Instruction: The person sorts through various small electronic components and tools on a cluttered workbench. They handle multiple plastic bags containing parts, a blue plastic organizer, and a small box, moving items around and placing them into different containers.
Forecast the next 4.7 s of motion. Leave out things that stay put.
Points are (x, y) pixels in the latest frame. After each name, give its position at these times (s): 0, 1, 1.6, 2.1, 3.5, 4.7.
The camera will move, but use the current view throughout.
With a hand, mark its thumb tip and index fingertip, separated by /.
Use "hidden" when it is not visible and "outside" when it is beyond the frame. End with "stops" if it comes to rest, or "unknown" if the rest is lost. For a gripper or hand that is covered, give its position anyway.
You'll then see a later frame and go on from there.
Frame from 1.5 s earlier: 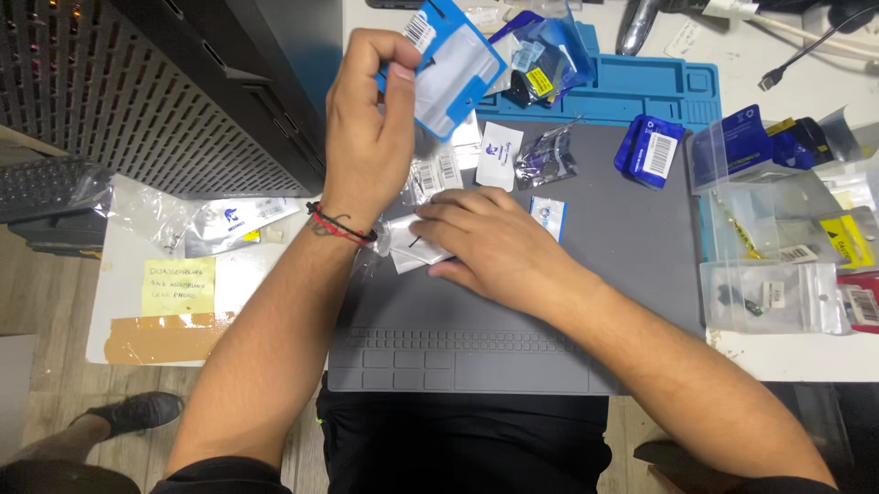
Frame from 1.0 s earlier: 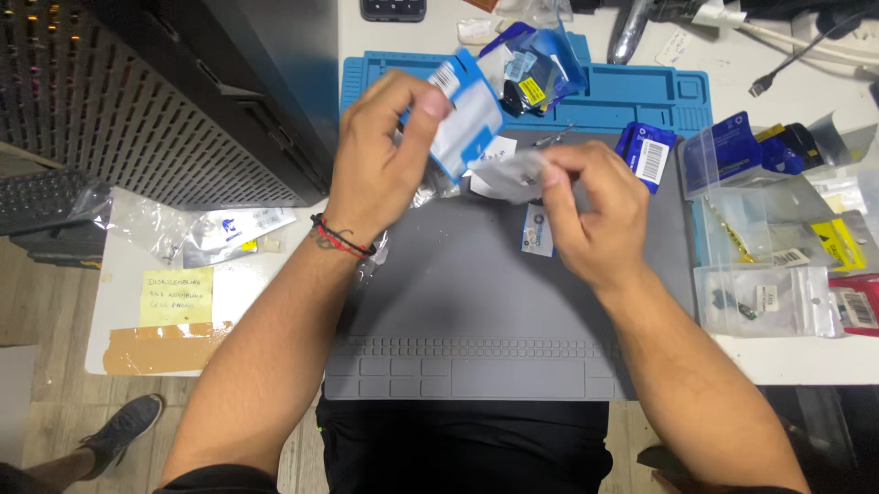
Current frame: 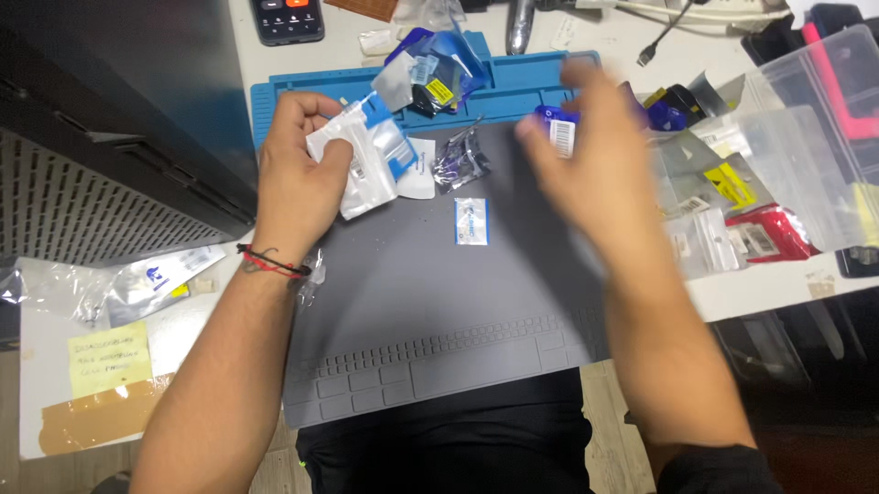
light blue packet with clear window: (387, 143) (378, 178) stops
white pouch with barcode: (357, 167) (354, 170) (348, 189) stops
dark blue tools packet: (558, 132) (520, 126) (451, 177) (427, 153) (462, 175) (749, 158)
left hand: (333, 146)/(335, 114) (335, 170)/(343, 139) (444, 189)/(422, 144) (403, 159)/(380, 119) (434, 186)/(445, 183) (649, 143)/(637, 100)
right hand: (543, 125)/(570, 64) (539, 151)/(533, 94) (482, 161)/(475, 130) (466, 168)/(463, 141) (466, 175)/(460, 159) (763, 160)/(778, 149)

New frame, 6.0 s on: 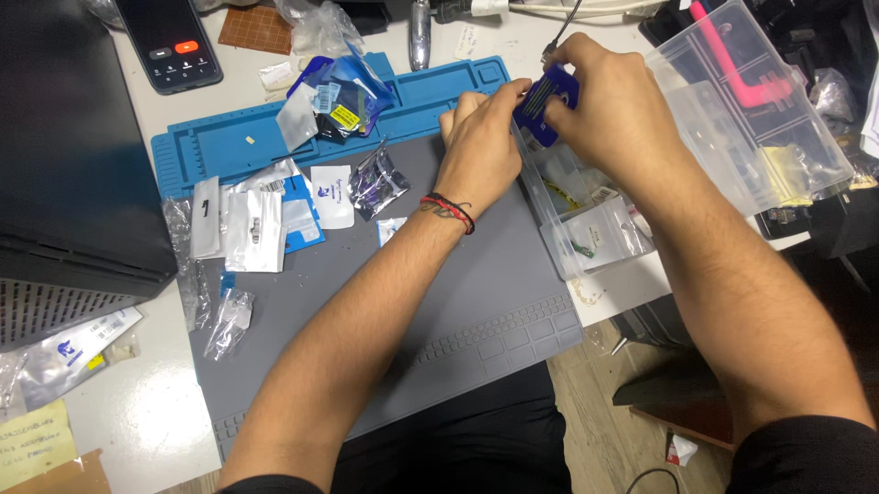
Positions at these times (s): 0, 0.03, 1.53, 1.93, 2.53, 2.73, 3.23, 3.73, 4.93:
dark blue tools packet: (547, 104) (546, 104) (524, 120) stops
silver antistatic bag with purple part: (376, 182) (376, 182) (376, 182) (376, 182) (377, 188) (373, 177) (359, 183) (357, 190) (348, 196)
left hand: (490, 143)/(528, 86) (490, 144)/(527, 85) (220, 154)/(208, 120) (207, 153)/(192, 123) (242, 161)/(232, 133) (315, 185)/(283, 141) (349, 206)/(335, 162) (344, 195)/(348, 188) (319, 182)/(327, 165)

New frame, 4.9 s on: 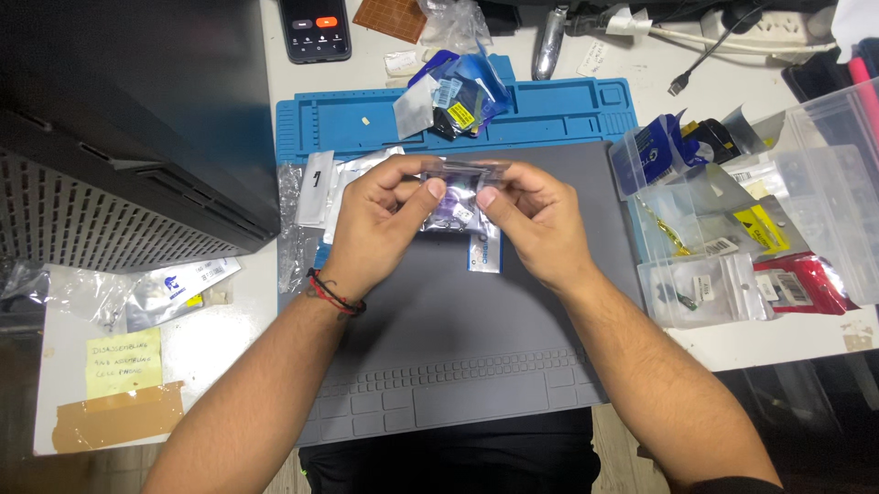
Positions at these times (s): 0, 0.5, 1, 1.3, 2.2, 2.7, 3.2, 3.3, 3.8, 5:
silver antistatic bag with purple part: (457, 198) (465, 205) (465, 187) (485, 179) (465, 201) (462, 205) (462, 201) (466, 197) (479, 216) (468, 187)
left hand: (439, 179)/(449, 164) (441, 186)/(455, 170) (438, 179)/(449, 160) (405, 166)/(422, 138) (457, 210)/(452, 185) (464, 209)/(459, 186) (464, 203)/(462, 186) (463, 198)/(461, 180) (465, 207)/(469, 202) (436, 181)/(454, 193)
right hand: (473, 191)/(467, 170) (486, 190)/(476, 173) (488, 184)/(488, 155) (517, 170)/(512, 149) (508, 192)/(488, 175) (487, 195)/(487, 176) (479, 198)/(484, 173) (480, 201)/(493, 173) (462, 223)/(478, 200) (487, 199)/(513, 154)

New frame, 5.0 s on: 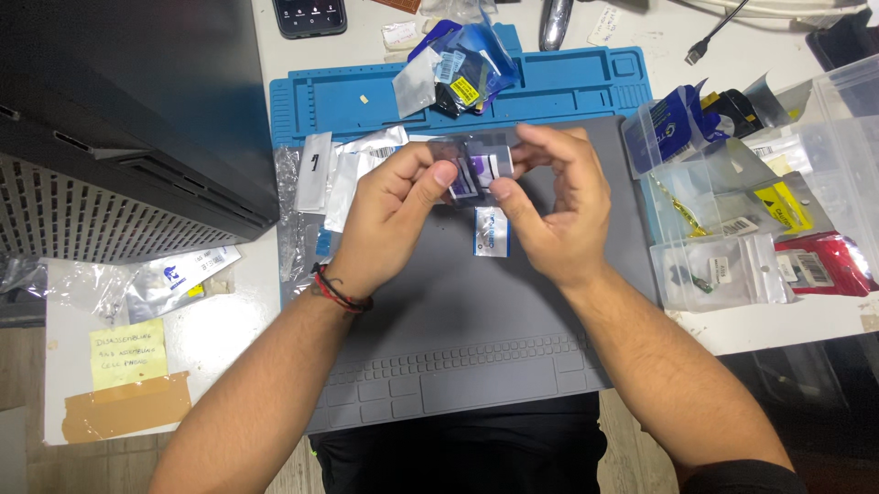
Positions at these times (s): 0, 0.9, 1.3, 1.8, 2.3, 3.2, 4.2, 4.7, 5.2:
silver antistatic bag with purple part: (474, 169) (481, 153) (477, 152) (476, 161) (464, 163) (480, 175) (481, 161) (487, 150) (472, 172)
left hand: (440, 162)/(460, 175) (462, 178)/(465, 184) (461, 173)/(463, 177) (467, 187)/(464, 165) (463, 174)/(454, 155) (463, 185)/(448, 181) (466, 185)/(451, 208) (470, 191)/(472, 159) (461, 189)/(466, 143)
right hand: (495, 181)/(522, 132) (506, 154)/(535, 127) (502, 153)/(521, 124) (501, 153)/(511, 130) (494, 160)/(504, 141) (485, 164)/(477, 161) (500, 163)/(567, 78) (488, 181)/(496, 129) (465, 191)/(475, 148)

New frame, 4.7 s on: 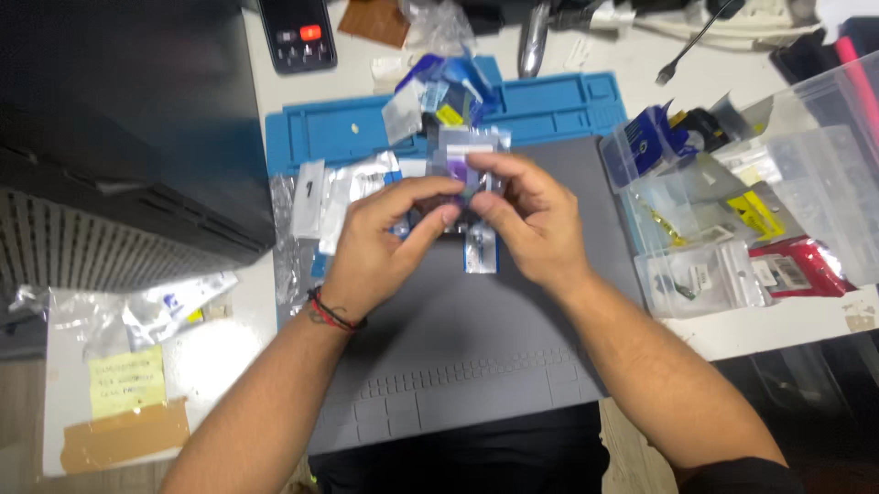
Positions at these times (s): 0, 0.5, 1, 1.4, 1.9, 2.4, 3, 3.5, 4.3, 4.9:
light blue packet with clear window: hidden hidden hidden hidden (403, 208) (403, 208) (397, 210) (408, 179) (445, 169) (453, 171)
silver antistatic bag with purple part: (467, 170) (454, 190) (444, 190) (441, 186) (466, 194) (500, 171) (526, 161) stops
small white packet with blue logo: (423, 168) (423, 168) (423, 168) (423, 168) (423, 168) (423, 168) (418, 189) (474, 175) (431, 181) (431, 181)
left hand: (456, 209)/(457, 179) (447, 207)/(451, 165) (450, 212)/(451, 164) (451, 209)/(446, 155) (457, 215)/(448, 159) (415, 172)/(406, 135) (395, 249)/(388, 171) (416, 197)/(405, 139) (401, 180)/(416, 119) (390, 191)/(383, 170)
right hand: (473, 199)/(479, 150) (453, 209)/(460, 169) (459, 207)/(455, 174) (437, 228)/(445, 166) (444, 231)/(452, 176) (517, 170)/(526, 135) (424, 215)/(419, 155) (489, 186)/(487, 134) (461, 180)/(472, 173) (467, 192)/(481, 175)

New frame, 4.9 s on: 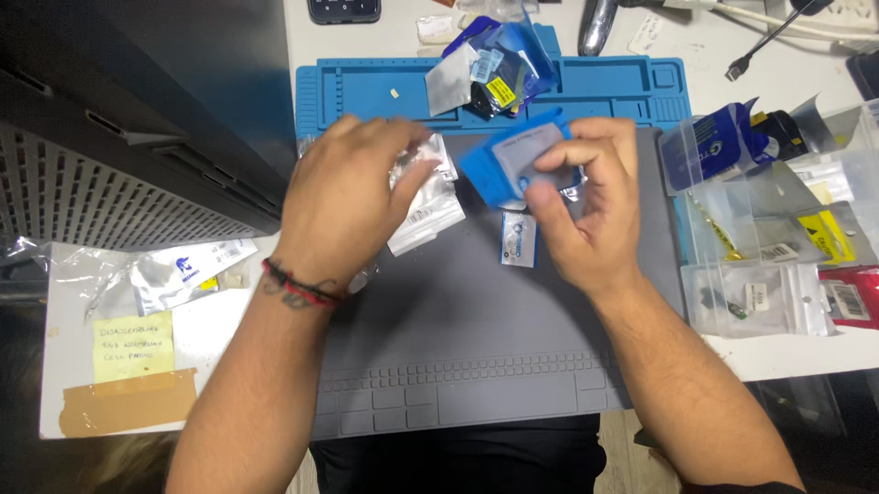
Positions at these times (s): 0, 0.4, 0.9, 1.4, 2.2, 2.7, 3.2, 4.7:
light blue packet with clear window: (519, 159) (547, 154) (572, 140) stops
white pouch with barcode: (423, 209) (420, 181) (478, 199) (499, 205) (481, 175) (509, 186) (498, 170) (503, 195)
left hand: (438, 173)/(431, 149) (421, 231)/(402, 193) (485, 234)/(475, 160) (489, 216)/(508, 150) (475, 164)/(468, 116) (486, 193)/(520, 187) (461, 166)/(516, 181) (503, 189)/(526, 185)
right hand: (529, 184)/(545, 166) (565, 165)/(573, 152) (494, 216)/(500, 165) (511, 205)/(512, 149) (519, 203)/(530, 217) (507, 207)/(520, 184) (487, 224)/(491, 194) (489, 227)/(517, 186)

